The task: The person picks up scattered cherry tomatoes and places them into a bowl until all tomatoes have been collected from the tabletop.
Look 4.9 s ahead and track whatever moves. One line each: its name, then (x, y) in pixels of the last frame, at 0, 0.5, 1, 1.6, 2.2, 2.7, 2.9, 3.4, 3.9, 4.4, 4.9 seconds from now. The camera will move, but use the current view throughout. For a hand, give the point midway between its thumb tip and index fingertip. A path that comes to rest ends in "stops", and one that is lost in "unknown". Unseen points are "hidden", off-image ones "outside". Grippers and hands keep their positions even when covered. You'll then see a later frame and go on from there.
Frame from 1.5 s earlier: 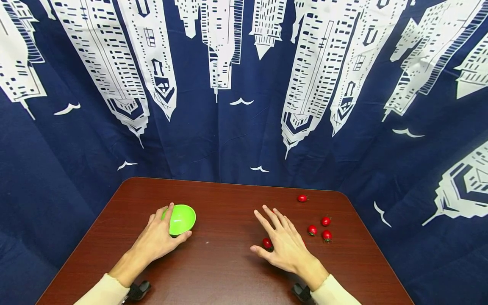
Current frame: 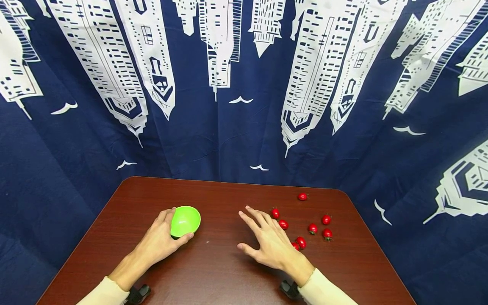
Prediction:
small green bowl: (185, 221) (191, 224) (199, 227) (209, 230) (220, 231) (229, 232) (232, 232) (237, 234) stops
left hand: (190, 221) (195, 224) (204, 226) (213, 229) (226, 231) (234, 232) (237, 233) stops
right hand: (243, 228) (239, 229) (235, 230) (232, 235) (238, 238) (247, 237) (250, 238) (255, 239) (256, 239) (263, 240) (267, 244)

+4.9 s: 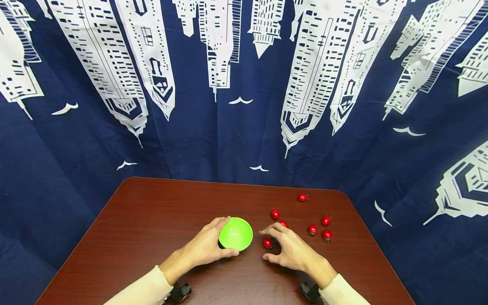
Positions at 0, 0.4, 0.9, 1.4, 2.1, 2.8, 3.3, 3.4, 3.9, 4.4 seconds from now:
red cherry tomato: (267, 242) (267, 242) (266, 244) (263, 242) (262, 236) (256, 225) (245, 220) (243, 220) (238, 222) (236, 243)
right hand: (267, 244) (267, 244) (267, 244) (265, 242) (264, 235) (257, 224) (247, 220) (245, 221) (239, 224) (237, 225)

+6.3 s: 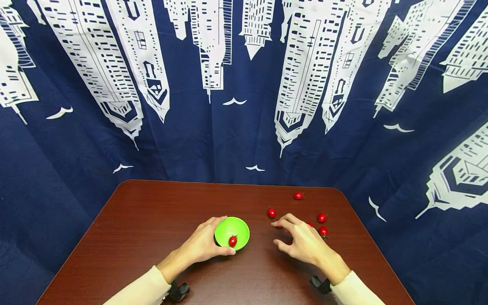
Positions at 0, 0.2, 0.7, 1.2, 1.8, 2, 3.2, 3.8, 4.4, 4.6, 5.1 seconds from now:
red cherry tomato: hidden (290, 246) (290, 246) (290, 246) (289, 248) (289, 248) (272, 240) (259, 233) (244, 227) (241, 225) (233, 223)
right hand: (279, 234) (284, 238) (291, 244) (291, 248) (290, 249) (290, 249) (273, 241) (260, 235) (246, 230) (242, 228) (234, 225)

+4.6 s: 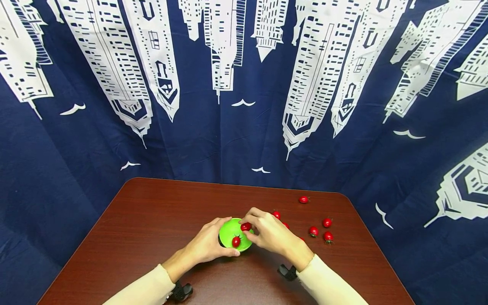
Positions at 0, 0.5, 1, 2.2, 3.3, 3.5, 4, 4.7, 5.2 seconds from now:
red cherry tomato: (246, 226) (238, 224) (236, 225) (234, 235) stops
right hand: (248, 229) (240, 226) (238, 225) (244, 225) (274, 231) (281, 233) (293, 237) (298, 242) (300, 245)

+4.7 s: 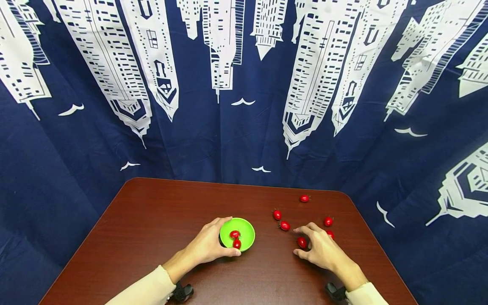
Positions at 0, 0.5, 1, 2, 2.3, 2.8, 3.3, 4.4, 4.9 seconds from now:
red cherry tomato: (303, 242) (302, 242) (300, 243) (290, 239) (285, 235) (273, 231) (260, 229) (246, 230) (242, 240)
right hand: (299, 242) (301, 244) (300, 244) (291, 240) (286, 237) (274, 232) (262, 231) (248, 233) (247, 232)

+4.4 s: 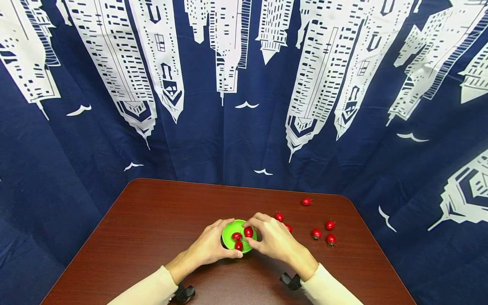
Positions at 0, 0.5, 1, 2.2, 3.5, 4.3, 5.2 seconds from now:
red cherry tomato: (249, 232) (244, 242) stops
right hand: (251, 234) (249, 233) (250, 233) (268, 227) (285, 229) stops

